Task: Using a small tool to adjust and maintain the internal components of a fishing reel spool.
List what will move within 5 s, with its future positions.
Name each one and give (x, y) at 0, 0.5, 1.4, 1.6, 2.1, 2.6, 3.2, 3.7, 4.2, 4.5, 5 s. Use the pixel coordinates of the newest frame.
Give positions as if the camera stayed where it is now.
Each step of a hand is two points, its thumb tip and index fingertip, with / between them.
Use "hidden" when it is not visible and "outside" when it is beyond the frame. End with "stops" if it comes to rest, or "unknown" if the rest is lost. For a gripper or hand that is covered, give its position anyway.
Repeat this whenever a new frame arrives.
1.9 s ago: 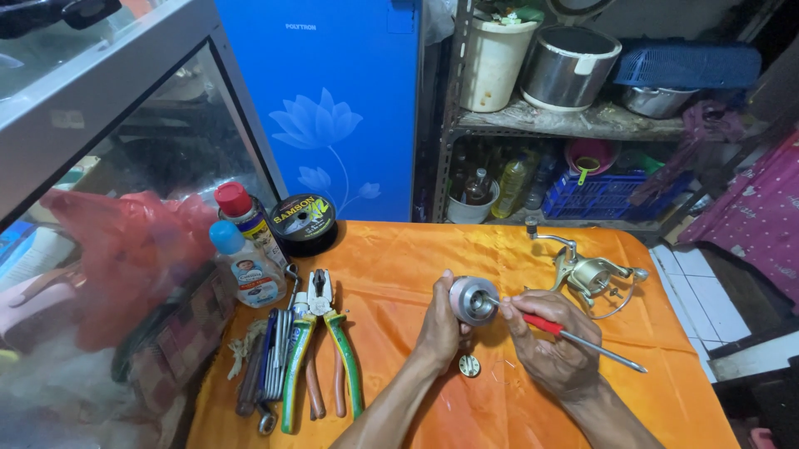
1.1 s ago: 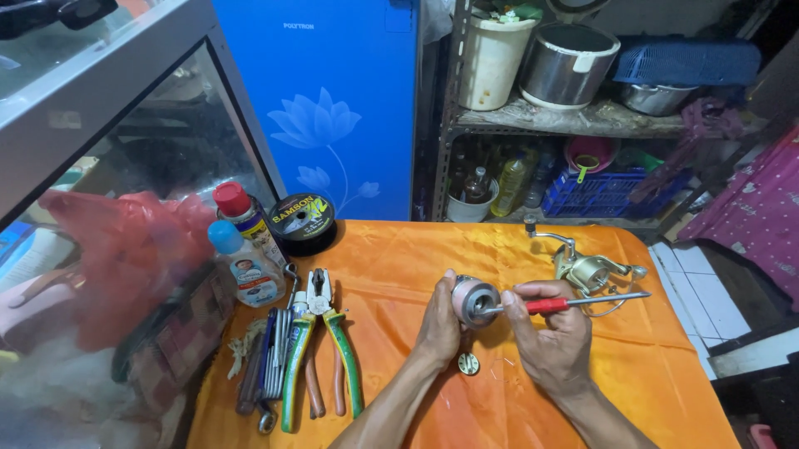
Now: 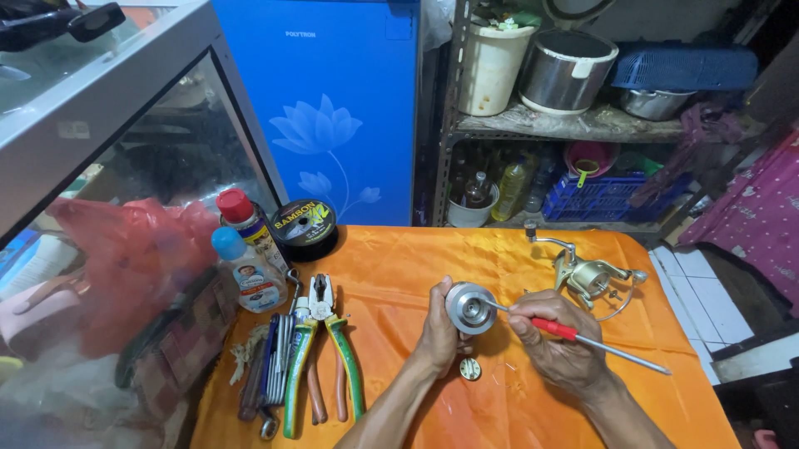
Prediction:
silver reel spool with pink line: (471, 308) (467, 299) (481, 301) (478, 302) (462, 294) (469, 299) (475, 302) (475, 302) (476, 307) (477, 306) (474, 288)
red-handled screwdriver: (569, 334) (571, 331) (548, 295) (550, 306) (568, 320) (554, 326) (553, 324) (549, 336) (557, 343) (549, 354) (524, 365)
left hand: (443, 277)/(486, 309) (438, 274)/(464, 317) (456, 274)/(487, 310) (456, 274)/(479, 316) (438, 271)/(468, 311) (444, 272)/(476, 315) (446, 275)/(481, 297) (448, 275)/(478, 305) (454, 280)/(473, 313) (452, 284)/(463, 311) (454, 277)/(470, 288)
right hand: (514, 321)/(515, 314) (522, 310)/(514, 288) (505, 297)/(505, 292) (502, 300)/(501, 298) (512, 303)/(503, 297) (499, 308)/(501, 299) (491, 310)/(493, 303) (499, 318)/(493, 310) (499, 327)/(489, 313) (491, 339)/(478, 330) (497, 314)/(475, 295)

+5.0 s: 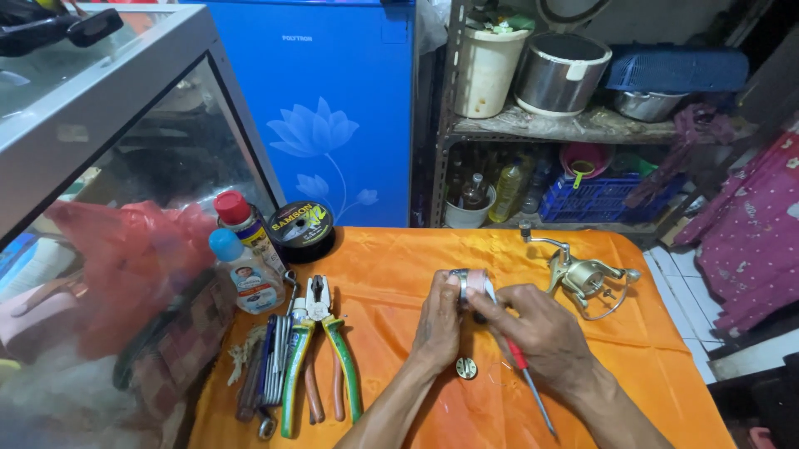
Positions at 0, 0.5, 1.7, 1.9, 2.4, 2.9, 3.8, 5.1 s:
silver reel spool with pink line: (471, 288) (452, 294) (469, 311) (469, 311) (471, 311) (468, 310) (466, 312) (459, 304)
red-handled screwdriver: (521, 363) (542, 374) (523, 357) (519, 356) (526, 355) (562, 367) (562, 360) (561, 337)
left hand: (451, 277)/(467, 288) (423, 278)/(450, 300) (452, 282)/(481, 321) (453, 283)/(475, 324) (454, 283)/(487, 314) (450, 280)/(472, 322) (449, 278)/(478, 313) (439, 275)/(466, 303)
right hand: (494, 313)/(471, 294) (512, 328)/(486, 309) (498, 314)/(474, 312) (492, 314)/(473, 312) (502, 313)/(481, 307) (519, 325)/(502, 319) (509, 329)/(506, 339) (505, 334)/(500, 314)

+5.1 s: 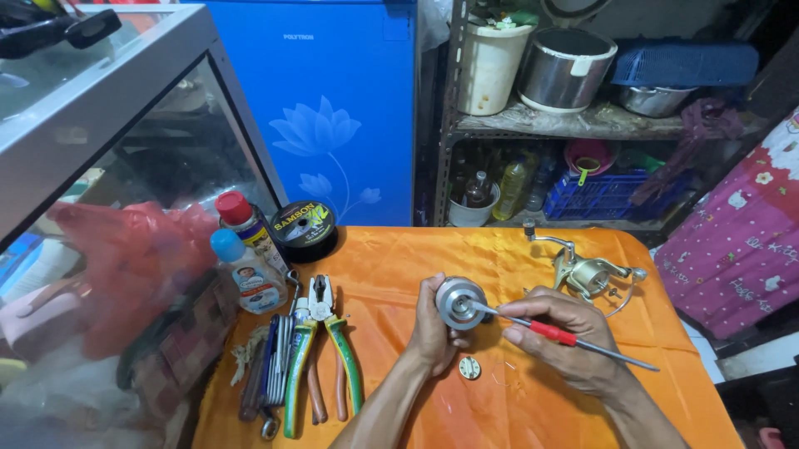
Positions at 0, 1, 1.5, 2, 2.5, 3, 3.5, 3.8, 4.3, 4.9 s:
silver reel spool with pink line: (461, 303) (468, 306) (473, 304) (475, 307) (467, 305) (474, 308) (475, 308) (474, 309) (463, 303) (445, 292)
red-handled screwdriver: (564, 337) (545, 347) (530, 347) (550, 329) (546, 340) (544, 333) (568, 334) (572, 340) (528, 367) (538, 351)
left hand: (440, 274)/(469, 302) (451, 271)/(472, 318) (454, 272)/(477, 320) (455, 273)/(484, 316) (448, 272)/(468, 305) (459, 276)/(470, 326) (458, 275)/(470, 327) (457, 275)/(487, 314) (445, 274)/(465, 293) (427, 276)/(447, 281)
right hand: (507, 333)/(502, 313) (510, 333)/(501, 328) (492, 327)/(493, 319) (511, 313)/(511, 320) (507, 328)/(503, 334) (496, 325)/(494, 318) (521, 319)/(523, 328) (529, 323)/(523, 329) (490, 340)/(492, 333) (504, 331)/(492, 334)

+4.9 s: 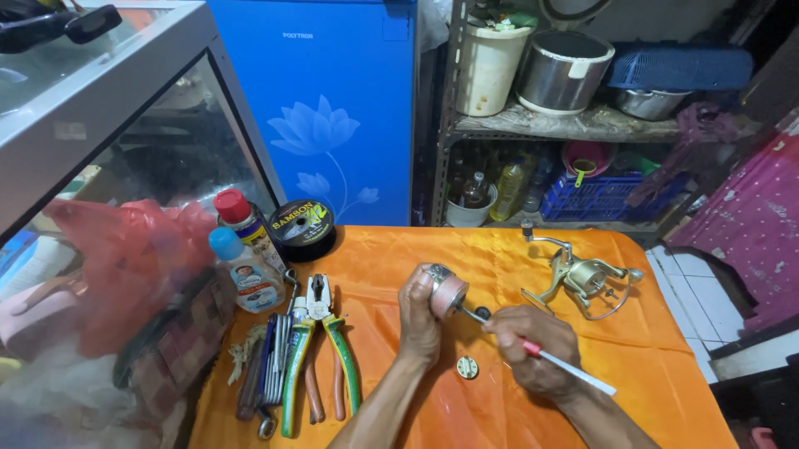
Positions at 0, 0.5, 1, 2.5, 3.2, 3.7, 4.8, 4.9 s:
silver reel spool with pink line: (443, 292) (443, 290) (419, 282) (439, 291) (420, 283) (421, 289) (435, 293) (431, 291)
red-handled screwdriver: (536, 350) (531, 312) (554, 294) (507, 354) (517, 349) (510, 372) (495, 363) (492, 357)
left hand: (426, 276)/(446, 281) (458, 283)/(439, 267) (390, 265)/(419, 272) (414, 272)/(443, 283) (393, 266)/(441, 276) (392, 270)/(439, 281) (407, 274)/(441, 284) (403, 275)/(437, 279)
right hand: (502, 331)/(490, 334) (503, 296)/(483, 300) (546, 276)/(522, 277) (485, 324)/(478, 321) (485, 336)/(480, 330) (479, 353)/(473, 347) (470, 344)/(449, 325) (493, 336)/(446, 321)

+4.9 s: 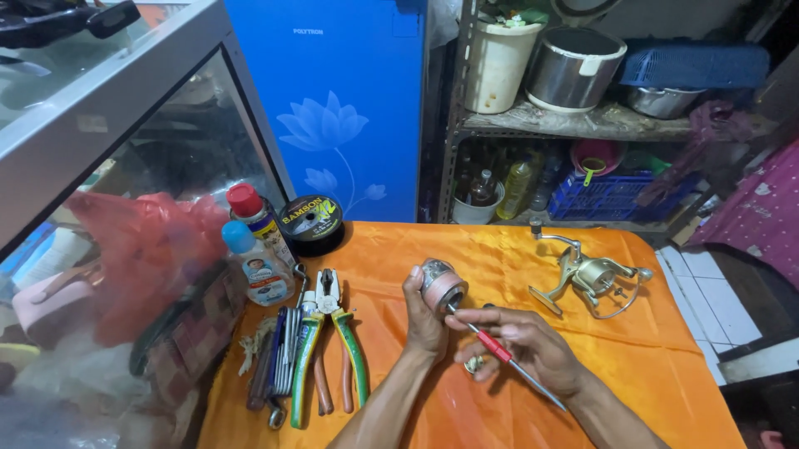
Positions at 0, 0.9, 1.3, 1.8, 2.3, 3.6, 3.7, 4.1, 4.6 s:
silver reel spool with pink line: (441, 287) (456, 289) (459, 294) (466, 293) (434, 281) (420, 280) (420, 280) (430, 282) (416, 280)
red-handled screwdriver: (502, 353) (502, 312) (506, 321) (511, 332) (526, 325) hidden hidden (568, 324) (570, 324)
left hand: (413, 270)/(447, 275) (444, 274)/(445, 288) (453, 280)/(451, 289) (452, 270)/(461, 294) (404, 262)/(438, 276) (392, 260)/(444, 269) (393, 261)/(444, 270) (405, 259)/(456, 274) (387, 262)/(439, 269)
right hand: (503, 332)/(456, 316) (494, 315)/(489, 297) (492, 331)/(496, 333) (486, 326)/(482, 312) (499, 314)/(494, 303) (517, 303)/(494, 284) (517, 302)/(491, 281) (511, 304)/(481, 280) (504, 304)/(487, 288)

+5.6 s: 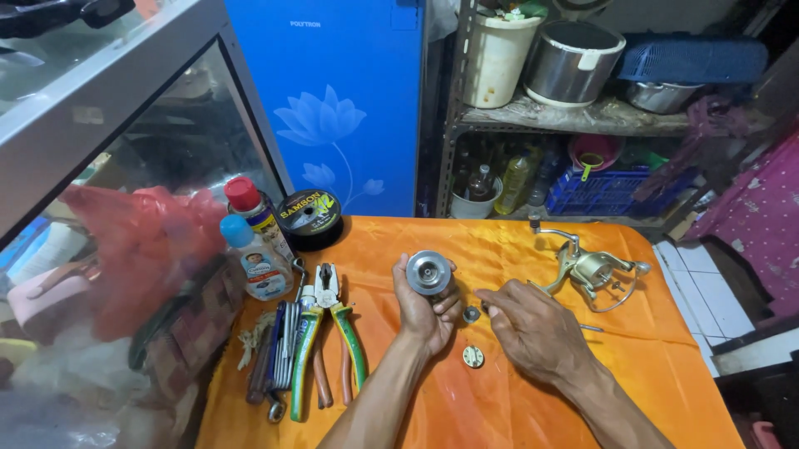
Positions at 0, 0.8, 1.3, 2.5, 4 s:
red-handled screwdriver: (552, 319) (554, 320) (541, 326) (514, 317) (507, 330)
left hand: (404, 255)/(452, 270) (404, 256)/(453, 272) (385, 260)/(436, 262) (389, 258)/(440, 263) (391, 259)/(441, 268)
right hand: (494, 309)/(478, 291) (489, 307)/(480, 290) (478, 324)/(470, 312) (478, 318)/(477, 307) (471, 320)/(465, 308)

